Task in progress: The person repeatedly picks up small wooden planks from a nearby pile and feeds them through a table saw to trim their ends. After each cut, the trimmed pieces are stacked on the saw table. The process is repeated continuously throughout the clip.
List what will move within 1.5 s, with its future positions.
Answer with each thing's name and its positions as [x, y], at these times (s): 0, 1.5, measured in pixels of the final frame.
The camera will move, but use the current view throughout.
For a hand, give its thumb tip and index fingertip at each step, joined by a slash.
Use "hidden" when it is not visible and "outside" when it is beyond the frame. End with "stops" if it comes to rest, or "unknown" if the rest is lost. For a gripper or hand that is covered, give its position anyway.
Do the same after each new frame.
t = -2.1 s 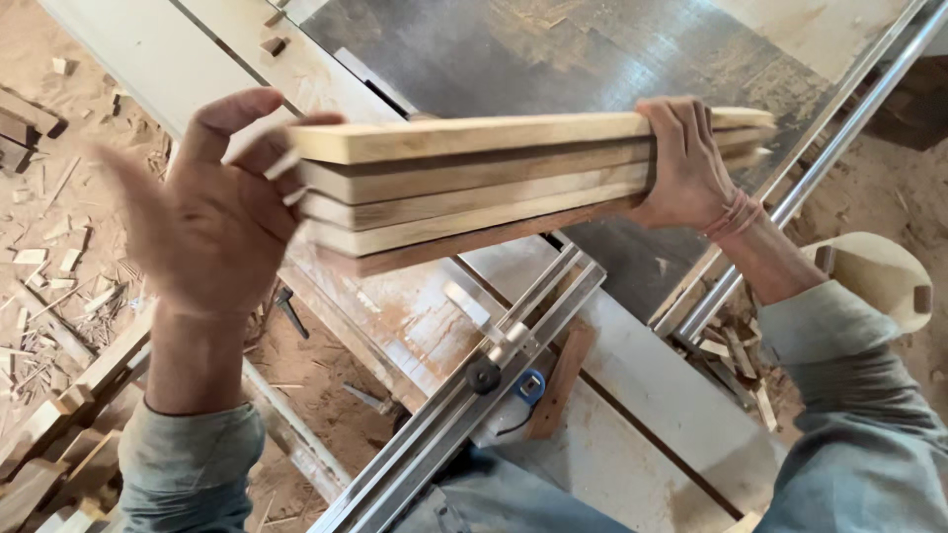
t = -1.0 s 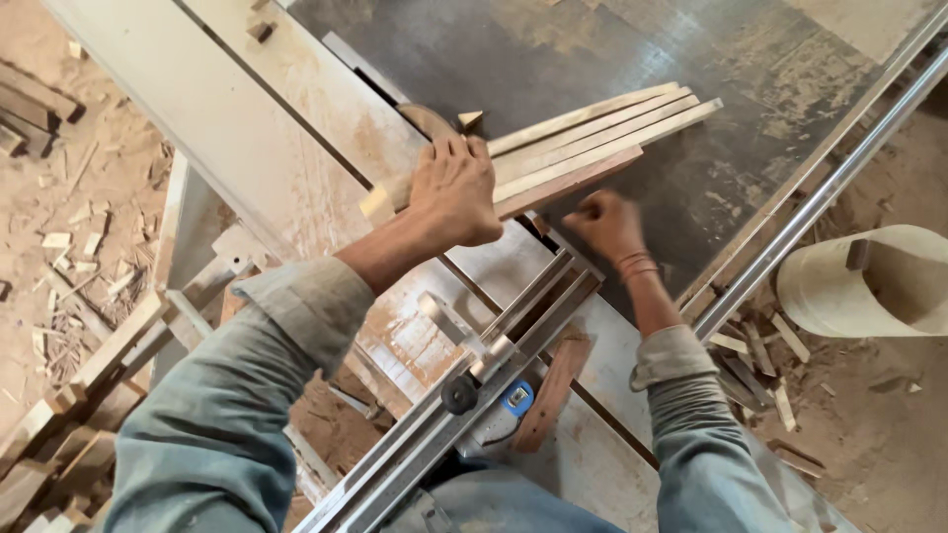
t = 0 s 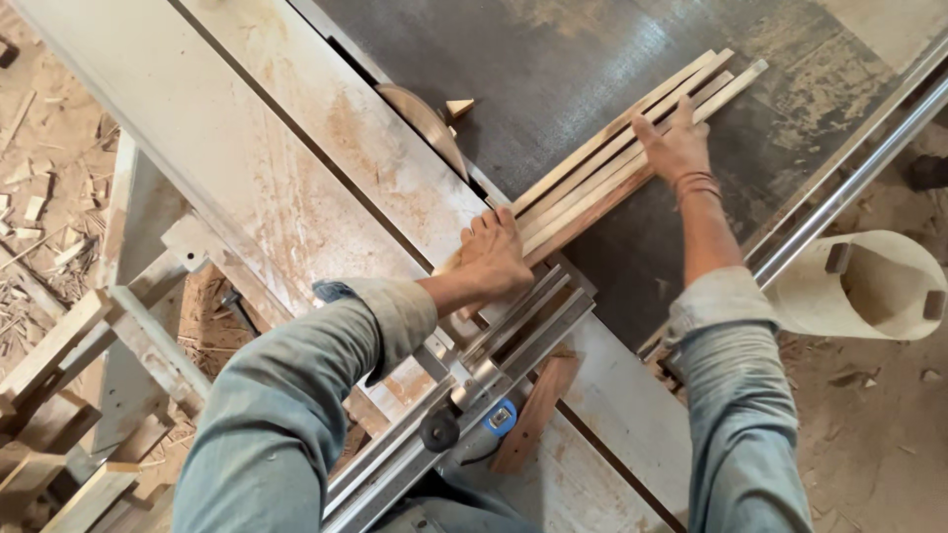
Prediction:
bundle of pale wooden planks: [607, 170] [561, 191]
left hand: [520, 274]/[501, 218] [456, 285]/[457, 253]
right hand: [627, 113]/[691, 82] [617, 162]/[639, 134]

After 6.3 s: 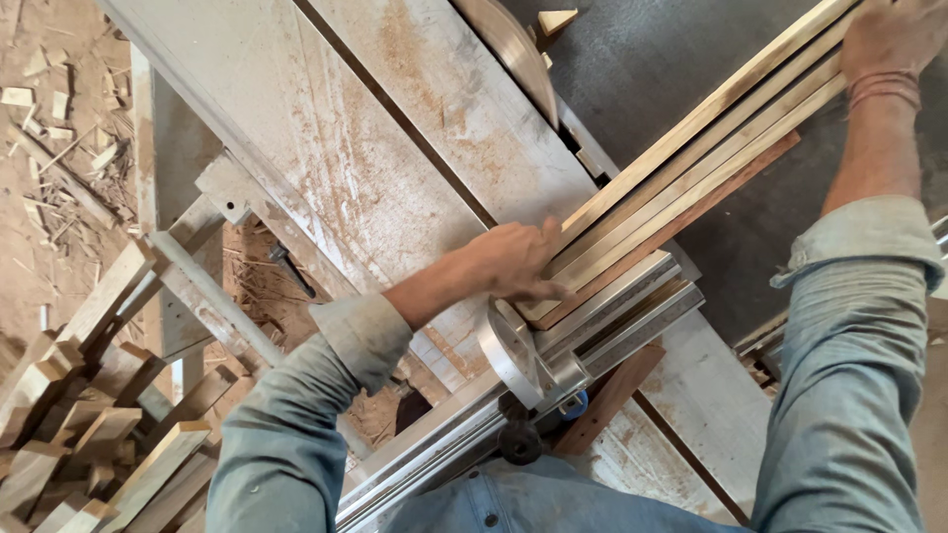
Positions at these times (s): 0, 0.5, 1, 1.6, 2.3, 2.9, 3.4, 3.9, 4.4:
bundle of pale wooden planks: [704, 148] [732, 152] [722, 171] [715, 175] [881, 59] outside [925, 179] [907, 175] [907, 175]
bunch of short cut wood pieces: hidden hidden hidden hidden [601, 263] [597, 272] [592, 270] [603, 330] [826, 488]
sliding saw table with crosscut fence: [585, 341] [585, 345] [584, 351] [585, 354] [593, 352] [584, 364] [580, 362] [575, 386] [575, 386]
left hand: [563, 304]/[545, 242] [564, 300]/[543, 254] [566, 305]/[542, 255] [567, 305]/[546, 255] [575, 310]/[551, 258] [570, 311]/[545, 262] [563, 313]/[538, 259] [556, 318]/[536, 295] [690, 521]/[725, 412]

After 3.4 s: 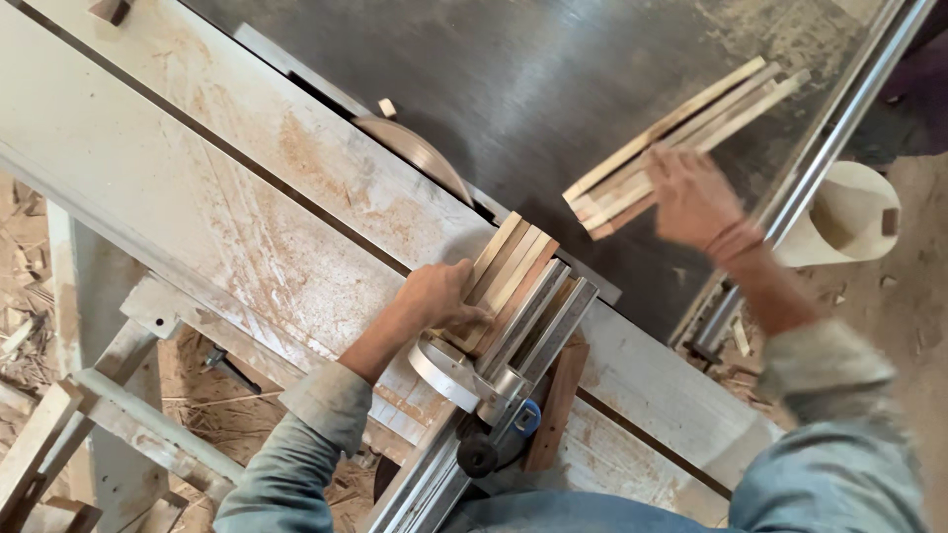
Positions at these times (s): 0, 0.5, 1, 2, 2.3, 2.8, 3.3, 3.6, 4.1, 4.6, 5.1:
bundle of pale wooden planks: [681, 148] [671, 148] [671, 148] [660, 137] [640, 142] [638, 153] [638, 153] [638, 153] [618, 140] [555, 213] [544, 230]
bunch of short cut wood pieces: [501, 278] [511, 310] [656, 337] hidden hidden hidden outside stops
short reddish plank: hidden [621, 198] [621, 198] [621, 198] [621, 198] [606, 230] [696, 429] [728, 497] stops
left hand: [490, 322]/[458, 285] [479, 321]/[463, 312] [602, 421]/[612, 340] [470, 505]/[474, 467] [397, 435]/[393, 406] [423, 444]/[423, 415] [420, 457]/[419, 431] [418, 430]/[415, 406] [387, 412]/[383, 388] [411, 314]/[434, 304] [478, 302]/[468, 292]
right hand: [663, 200]/[650, 159] [528, 306]/[552, 275] [654, 313]/[709, 279] [668, 141]/[644, 100] [661, 149]/[623, 99] [635, 222]/[631, 209] [722, 413]/[713, 413] [706, 256]/[721, 226] [647, 77]/[745, 78] [562, 152]/[642, 115] [586, 124]/[599, 119]

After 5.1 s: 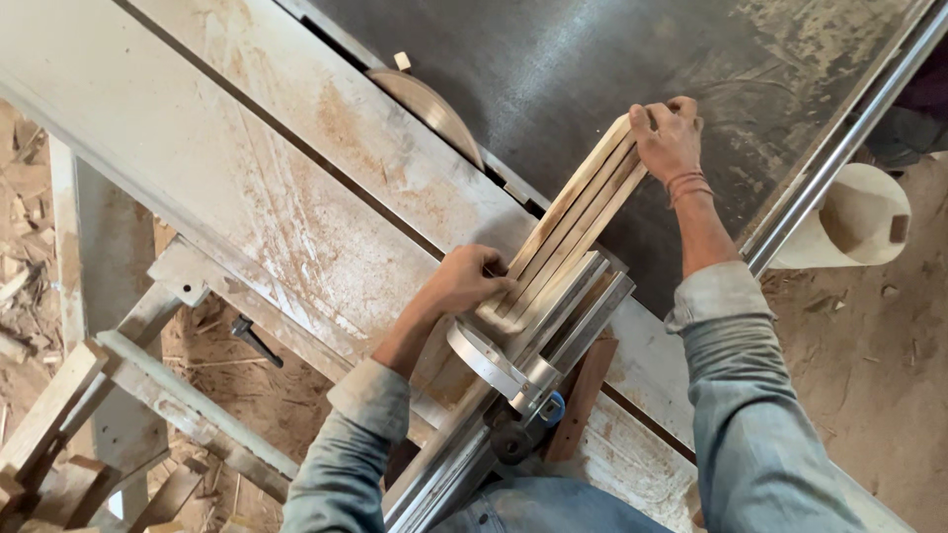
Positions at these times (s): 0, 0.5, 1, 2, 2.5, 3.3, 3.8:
bundle of pale wooden planks: [581, 219] [577, 224] [578, 226] [573, 243] [644, 183] [745, 475] outside
sliding saw table with crosscut fence: [548, 352] [548, 352] [550, 352] [554, 361] [552, 356] [535, 385] [532, 368]
left hand: [510, 286]/[499, 276] [510, 296]/[489, 288] [509, 297]/[491, 291] [512, 295]/[498, 289] [512, 297]/[497, 290] [501, 314]/[484, 307] [502, 300]/[492, 279]
right hand: [629, 114]/[641, 111] [621, 140]/[642, 132] [669, 162]/[664, 102] [650, 176]/[614, 149] [681, 185]/[654, 146] [780, 454]/[748, 415] [695, 375]/[690, 335]

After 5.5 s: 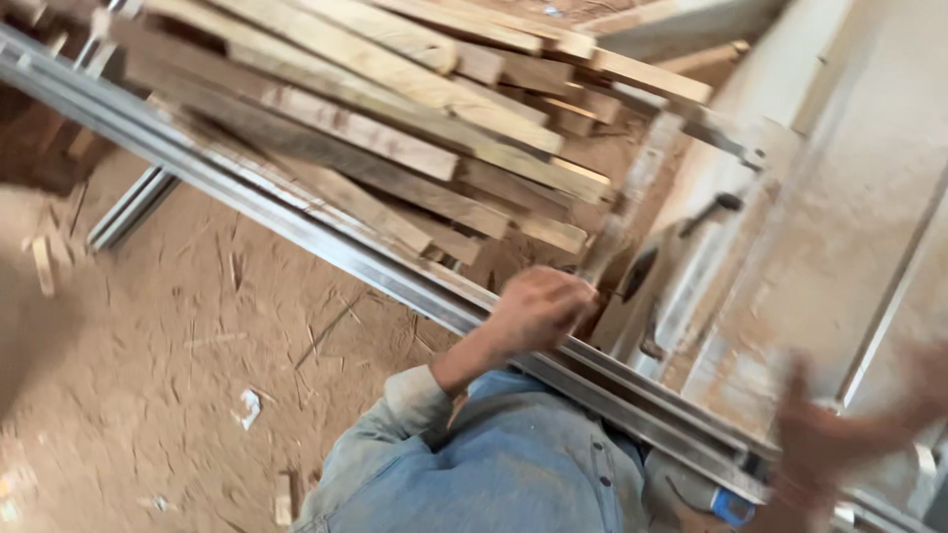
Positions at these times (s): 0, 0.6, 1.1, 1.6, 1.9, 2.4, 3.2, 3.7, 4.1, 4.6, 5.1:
bundle of long pale and reddish planks: [400, 74] [400, 74] [403, 54] [400, 93] [396, 92] [408, 101] [415, 105] [401, 107] [441, 122] [663, 176] [655, 172]
reddish-brown plank: hidden hidden hidden hidden hidden [409, 30] [411, 72] [423, 96] [519, 130] [739, 229] [758, 239]
short pale plank: [378, 27] [378, 27] [392, 10] [405, 19] [409, 39] hidden hidden hidden hidden hidden hidden
left hand: [580, 312]/[588, 302] [423, 134]/[421, 122] [421, 55]/[421, 76] [403, 109]/[409, 117] [410, 134]/[428, 117] [399, 129]/[445, 104] [456, 168]/[437, 163] [403, 182]/[433, 166] [467, 185]/[529, 143] [704, 260]/[736, 256] [719, 253]/[779, 244]
right hand: [797, 352]/[927, 351] [427, 88]/[453, 5] [442, 65]/[456, 39] [434, 53]/[451, 85] [451, 94]/[489, 57] [480, 113]/[496, 97] [471, 170]/[488, 138] [479, 236]/[505, 165] [567, 311]/[612, 240] [684, 320]/[753, 313] [689, 326]/[788, 313]

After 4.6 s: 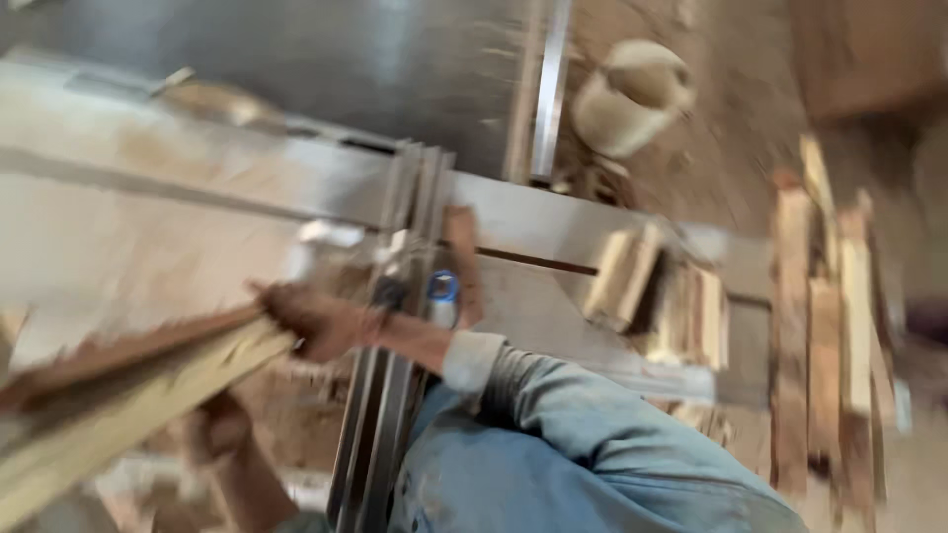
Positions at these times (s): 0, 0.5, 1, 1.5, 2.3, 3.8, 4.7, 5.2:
bundle of long pale and reddish planks: [126, 392] [140, 392] [101, 522] [233, 390] [328, 226] [214, 170] [218, 173] [278, 172]
reddish-brown plank: [141, 352] [117, 382] [118, 442] [234, 341] [309, 205] [211, 143] [213, 152] [275, 150]
curved metal flip stop: [332, 235] [332, 235] [332, 235] [362, 222] [407, 203] [144, 121] [175, 137] [273, 155]
sliding saw table with crosscut fence: [403, 259] [403, 259] [403, 259] [403, 259] [403, 259] [268, 161] [276, 167] [339, 175]
left hand: [169, 414]/[166, 363] [127, 451]/[115, 364] outside/[62, 510] [262, 375]/[188, 384] [350, 239]/[302, 228] [215, 199]/[195, 169] [220, 202]/[196, 181] [296, 191]/[262, 167]
right hand: [280, 353]/[248, 296] [263, 389]/[223, 293] [236, 379]/[179, 330] [264, 314]/[229, 307] [462, 220]/[446, 208] [160, 134]/[150, 109] [210, 150]/[195, 124] [313, 168]/[300, 144]

